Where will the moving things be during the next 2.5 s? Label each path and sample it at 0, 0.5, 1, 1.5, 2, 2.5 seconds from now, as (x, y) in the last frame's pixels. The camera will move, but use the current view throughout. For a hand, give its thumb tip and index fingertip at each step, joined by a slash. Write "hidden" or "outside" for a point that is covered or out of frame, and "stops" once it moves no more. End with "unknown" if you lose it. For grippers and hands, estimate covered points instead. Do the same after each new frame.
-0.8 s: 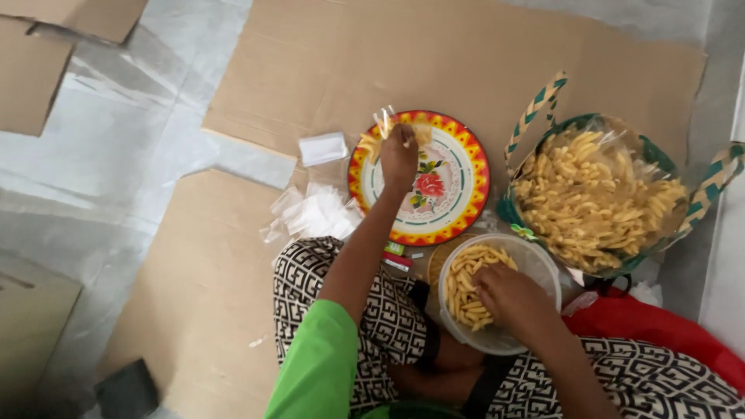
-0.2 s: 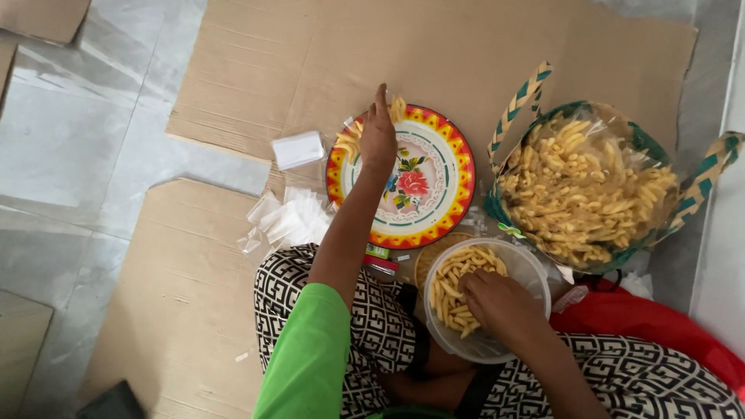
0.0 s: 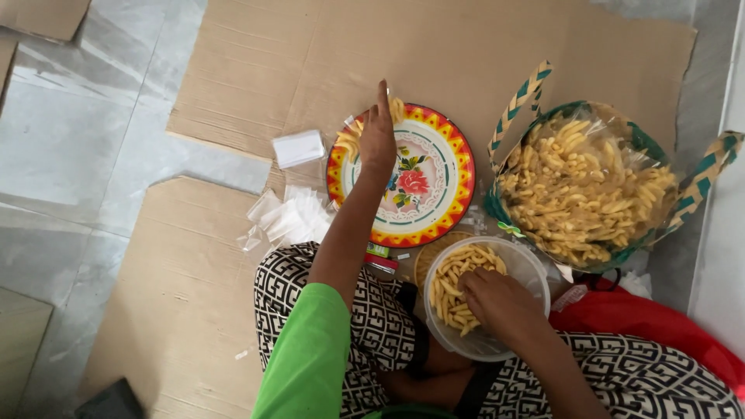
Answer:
small empty clear plastic bag: hidden hidden hidden hidden (452, 280) (479, 300)
left hand: (381, 138)/(381, 81) (337, 126)/(324, 90) (340, 225)/(329, 196) (347, 233)/(333, 190) (417, 259)/(431, 241) (475, 311)/(474, 294)
right hand: (470, 296)/(466, 289) (471, 294)/(470, 284) (476, 303)/(477, 294) (478, 303)/(473, 290) (475, 304)/(491, 282) (494, 304)/(492, 295)

